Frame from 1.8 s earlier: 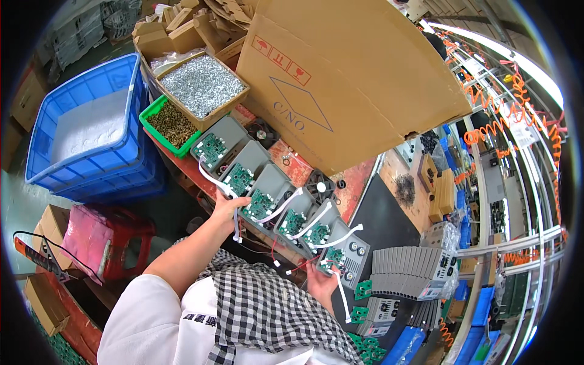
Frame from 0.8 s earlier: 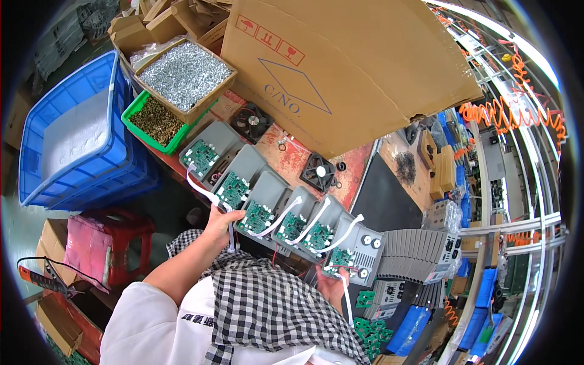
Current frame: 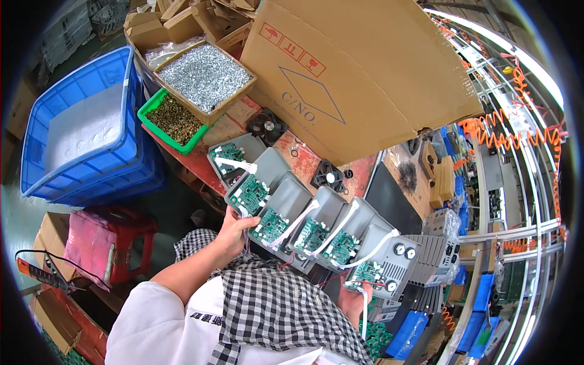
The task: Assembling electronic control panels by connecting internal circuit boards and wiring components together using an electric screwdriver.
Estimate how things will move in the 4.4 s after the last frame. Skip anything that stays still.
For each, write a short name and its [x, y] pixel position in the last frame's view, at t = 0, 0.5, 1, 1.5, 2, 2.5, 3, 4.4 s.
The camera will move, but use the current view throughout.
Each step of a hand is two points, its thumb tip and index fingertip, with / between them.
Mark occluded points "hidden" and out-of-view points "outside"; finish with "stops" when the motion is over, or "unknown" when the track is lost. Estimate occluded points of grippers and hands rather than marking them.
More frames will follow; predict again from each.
bunch of gray panels with circuit boards and cables: [255, 188] [245, 183] [157, 120] [49, 109] [61, 135] [63, 135] [56, 122] [56, 122]
bunch of gray panels with circuit boards and cables: [350, 243] [362, 244] [332, 170] [106, 54] [96, 88] [113, 112] [110, 113] [111, 127]
left hand: [259, 221]/[247, 199] [251, 220]/[240, 194] [166, 165]/[166, 141] [54, 124]/[53, 121] [67, 145]/[61, 150] [69, 139]/[69, 143] [70, 140]/[66, 136] [71, 147]/[80, 163]
right hand: [367, 284]/[364, 272] [382, 289]/[379, 276] [391, 230]/[385, 215] [126, 43]/[126, 48] [98, 92]/[100, 92] [117, 118]/[118, 119] [118, 113]/[117, 116] [124, 128]/[118, 145]

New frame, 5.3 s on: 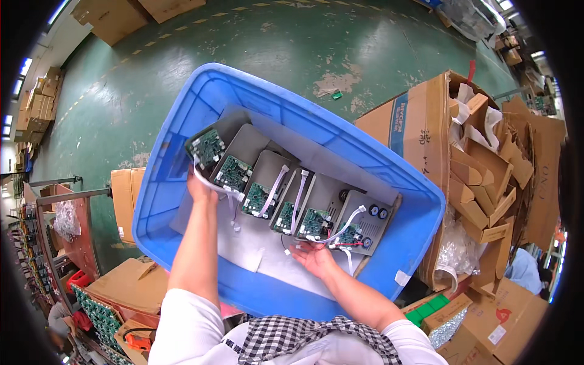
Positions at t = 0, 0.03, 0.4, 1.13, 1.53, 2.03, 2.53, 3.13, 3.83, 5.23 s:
bunch of gray panels with circuit boards and cables: [237, 166] [238, 167] [240, 154] [243, 149] [243, 147] [242, 145] [259, 142] hidden hidden hidden
bunch of gray panels with circuit boards and cables: [327, 214] [326, 215] [327, 211] [335, 194] [335, 190] [342, 186] [342, 186] hidden hidden hidden
left hand: [194, 160]/[202, 154] [193, 163]/[202, 155] [191, 159]/[206, 144] [230, 183]/[252, 167] [235, 169]/[261, 154] [249, 175]/[279, 162] [246, 175]/[246, 173] outside outside outside
right hand: [310, 238]/[303, 240] [310, 238]/[303, 240] [310, 234]/[302, 233] [332, 240]/[327, 238] [357, 231]/[350, 227] [347, 236]/[341, 235] [349, 313]/[343, 304] outside outside outside

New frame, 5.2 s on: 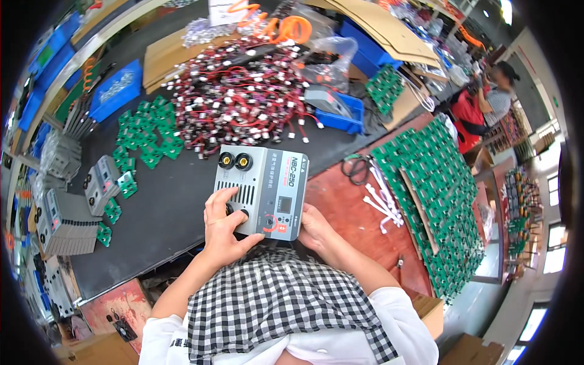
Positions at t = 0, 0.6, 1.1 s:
gray control panel with round sockets: [262, 192] [332, 153] [311, 166]
small green circuit board: hidden [352, 165] [326, 176]
left hand: [257, 237]/[241, 226] [293, 167]/[313, 170] [284, 190]/[300, 191]
right hand: [286, 204]/[278, 202] [346, 188]/[344, 175] [331, 198]/[324, 185]

